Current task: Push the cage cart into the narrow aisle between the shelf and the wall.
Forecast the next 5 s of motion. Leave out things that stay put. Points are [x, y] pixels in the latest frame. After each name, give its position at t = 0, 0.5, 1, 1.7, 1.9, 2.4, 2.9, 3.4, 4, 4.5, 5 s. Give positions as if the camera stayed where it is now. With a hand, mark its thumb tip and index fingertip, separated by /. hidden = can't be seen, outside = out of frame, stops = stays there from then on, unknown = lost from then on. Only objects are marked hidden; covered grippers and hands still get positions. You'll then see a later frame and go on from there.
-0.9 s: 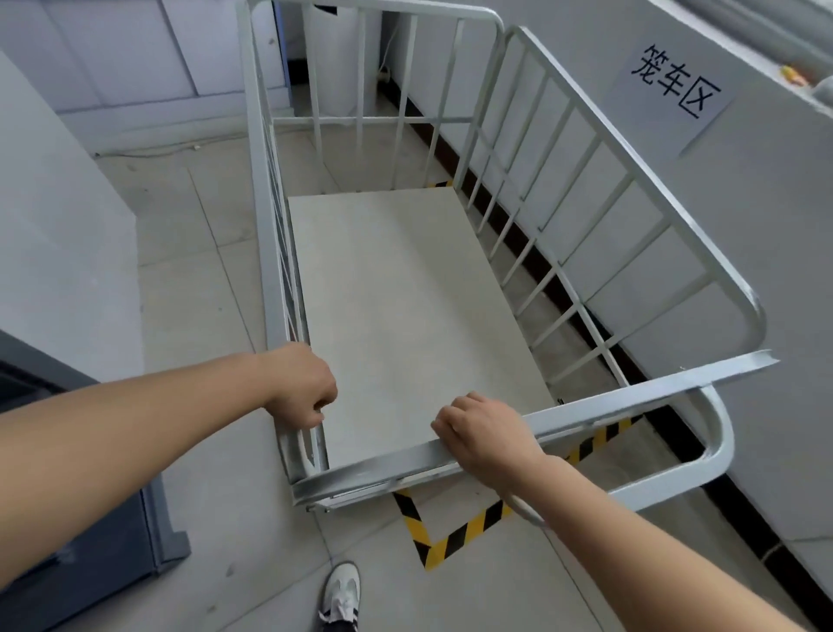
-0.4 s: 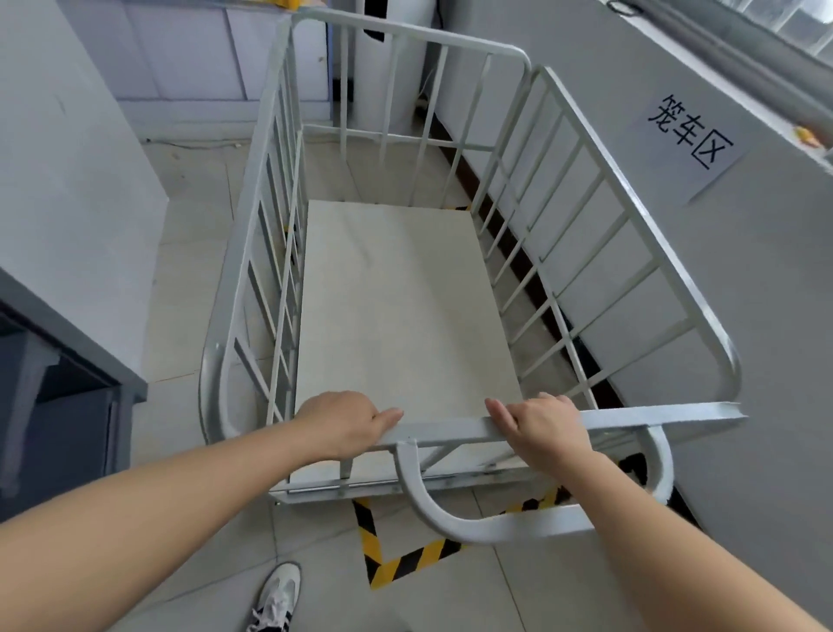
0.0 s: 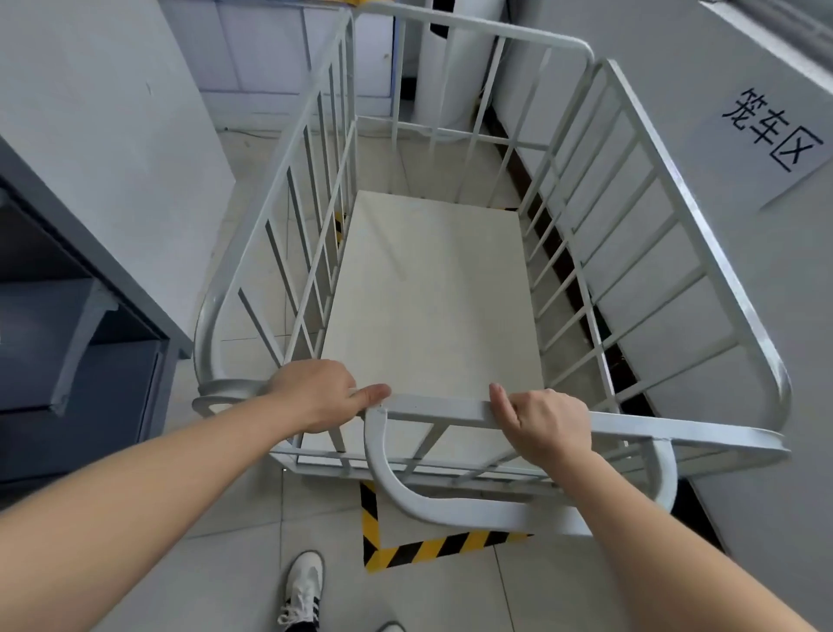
white metal cage cart: [440, 300] [437, 296] [435, 295] [439, 291] [462, 297] [525, 314] [535, 301] [579, 294] [670, 300] [700, 298] [685, 306]
left hand: [388, 390]/[328, 407] [387, 385]/[328, 403] [388, 379]/[330, 400] [433, 435]/[420, 428] [479, 472]/[448, 477] [490, 465]/[434, 487] [472, 472]/[438, 518] [544, 474]/[519, 518] [704, 472]/[669, 510] [727, 484]/[700, 515] [702, 470]/[698, 515]
right hand: [493, 385]/[527, 425] [501, 382]/[525, 423] [501, 380]/[525, 422] [523, 462]/[545, 499] [533, 468]/[578, 522] [554, 486]/[533, 474] [547, 485]/[572, 514] [629, 476]/[594, 461] [768, 458]/[731, 454] [783, 456]/[832, 478] [782, 455]/[819, 493]

